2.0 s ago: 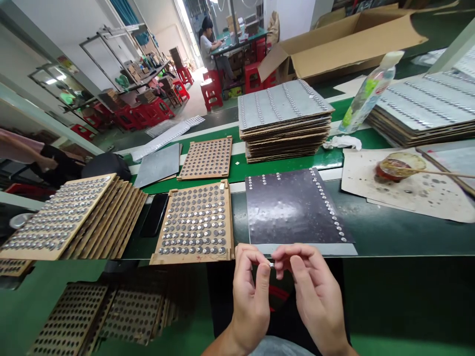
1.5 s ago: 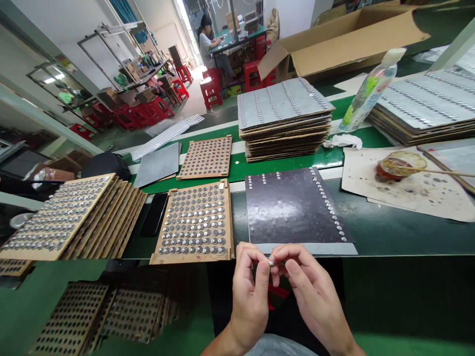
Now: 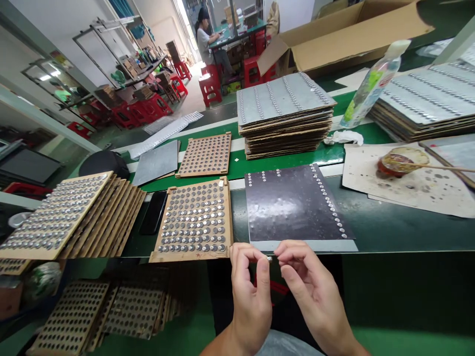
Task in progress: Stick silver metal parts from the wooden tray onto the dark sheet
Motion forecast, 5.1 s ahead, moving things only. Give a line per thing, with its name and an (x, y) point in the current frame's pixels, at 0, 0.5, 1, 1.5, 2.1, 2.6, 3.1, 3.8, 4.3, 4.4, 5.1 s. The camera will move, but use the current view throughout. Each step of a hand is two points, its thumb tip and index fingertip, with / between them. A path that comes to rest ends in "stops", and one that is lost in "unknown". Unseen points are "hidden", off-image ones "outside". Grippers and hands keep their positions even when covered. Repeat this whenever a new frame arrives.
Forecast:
small silver metal disc: (269, 258) (270, 257) (269, 254) (269, 254) (259, 253) hidden hidden hidden hidden hidden hidden
small silver metal disc: hidden hidden hidden hidden hidden hidden hidden (258, 213) (262, 245) (263, 247) (261, 253)
left hand: (259, 255)/(266, 266) (258, 254)/(265, 267) (260, 249)/(265, 264) (259, 253)/(265, 264) (251, 245)/(257, 259) (150, 242)/(155, 245) (153, 242)/(157, 245) (238, 232)/(242, 240) (258, 241)/(259, 251) (256, 241)/(258, 253) (253, 244)/(257, 259)
right hand: (284, 261)/(278, 262) (277, 261)/(276, 273) (274, 257)/(272, 266) (275, 254)/(272, 260) (278, 238)/(280, 230) (270, 223)/(264, 215) (276, 189)/(276, 189) (260, 210)/(258, 212) (270, 249)/(263, 250) (267, 252)/(265, 249) (267, 254)/(265, 259)

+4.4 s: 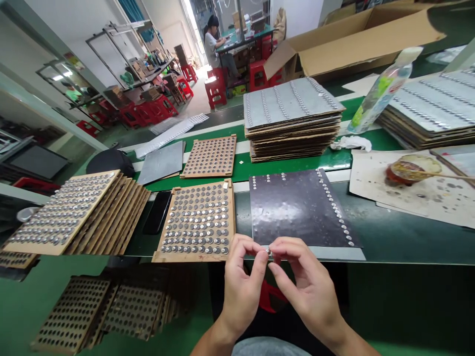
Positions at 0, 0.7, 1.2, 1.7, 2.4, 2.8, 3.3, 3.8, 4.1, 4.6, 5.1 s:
small silver metal disc: hidden hidden hidden hidden hidden hidden hidden (283, 181) (287, 191) (285, 207) (268, 256)
left hand: (262, 246)/(264, 258) (259, 248)/(263, 264) (260, 248)/(263, 264) (263, 251)/(266, 265) (261, 253)/(266, 266) (261, 250)/(264, 265) (187, 234)/(190, 238) (165, 241)/(168, 244) (166, 230)/(169, 233) (163, 226)/(167, 228) (261, 250)/(264, 260)
right hand: (273, 257)/(271, 254) (272, 259)/(271, 265) (271, 257)/(271, 266) (272, 258)/(270, 251) (287, 251)/(277, 251) (272, 246)/(275, 263) (289, 181)/(290, 181) (285, 179)/(286, 184) (289, 190)/(289, 193) (284, 204)/(287, 209) (273, 259)/(270, 261)

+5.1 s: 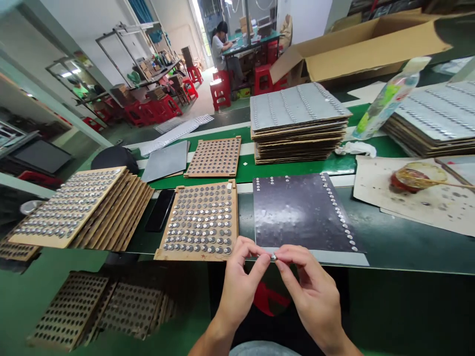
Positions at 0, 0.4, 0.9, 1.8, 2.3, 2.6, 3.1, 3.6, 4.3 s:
left hand: (267, 251)/(269, 261) (272, 253)/(272, 267) (271, 253)/(271, 266) (274, 255)/(275, 270) (269, 253)/(271, 267) (270, 256)/(272, 269) (266, 253)/(270, 270) (176, 218)/(180, 221) (182, 221)/(183, 223)
right hand: (279, 260)/(276, 262) (283, 266)/(283, 256) (284, 262)/(282, 270) (282, 255)/(279, 245) (284, 256)/(280, 263) (291, 254)/(283, 261) (280, 246)/(282, 261) (279, 237)/(278, 235) (295, 184)/(297, 182)

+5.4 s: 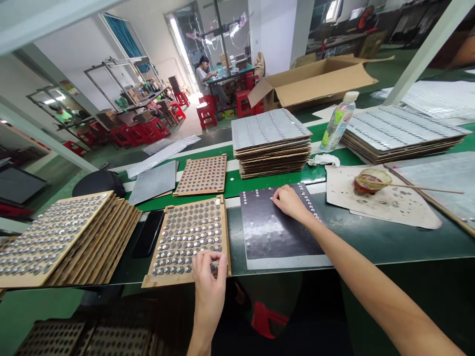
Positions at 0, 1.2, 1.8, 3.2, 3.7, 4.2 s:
small silver metal disc: (272, 199) (250, 265) (250, 267) stops
left hand: (220, 253)/(222, 261) (247, 259)/(250, 271) (242, 266)/(248, 275) (248, 265)/(253, 278) (247, 262)/(252, 275) (247, 258)/(253, 274)
right hand: (269, 197)/(270, 191) (258, 265)/(249, 268) (257, 270)/(254, 277) (260, 260)/(258, 272) (260, 269)/(257, 274) (258, 267)/(256, 272)

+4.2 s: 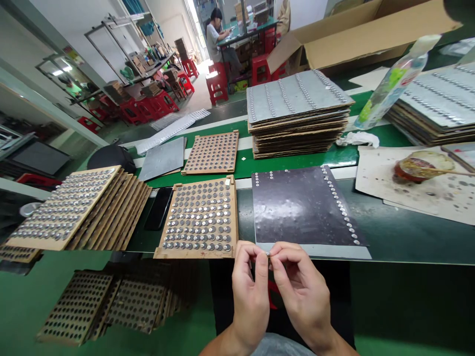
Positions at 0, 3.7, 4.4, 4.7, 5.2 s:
small silver metal disc: hidden (307, 168) (278, 188) (281, 252) (278, 258)
left hand: (262, 248)/(266, 263) (96, 338)/(163, 298) (257, 242)/(261, 248) (277, 245)/(278, 258) (272, 252)/(274, 266)
right hand: (274, 257)/(272, 263) (300, 164)/(301, 156) (279, 186)/(279, 188) (288, 252)/(285, 257) (282, 269)/(282, 259)

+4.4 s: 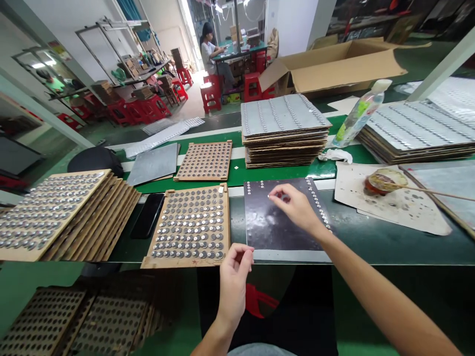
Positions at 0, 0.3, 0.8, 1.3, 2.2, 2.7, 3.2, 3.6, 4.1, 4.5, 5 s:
small silver metal disc: (269, 197) (272, 256) (269, 261) (267, 260) (269, 264) (269, 262) (268, 259) (267, 258) hidden hidden hidden
left hand: (250, 247)/(253, 253) (268, 249)/(269, 261) (264, 255)/(265, 269) (259, 256)/(264, 267) (264, 258)/(268, 270) (264, 256)/(267, 269) (262, 251)/(264, 265) (264, 250)/(265, 265) (182, 223)/(185, 228) (177, 229)/(179, 233) (179, 229)/(181, 233)
right hand: (269, 195)/(270, 197) (278, 255)/(275, 260) (273, 272)/(273, 262) (281, 260)/(278, 266) (287, 259)/(280, 258) (275, 255)/(274, 269) (273, 262)/(271, 267) (272, 260)/(270, 265) (268, 236)/(267, 230) (263, 227)/(262, 224) (263, 186)/(266, 183)

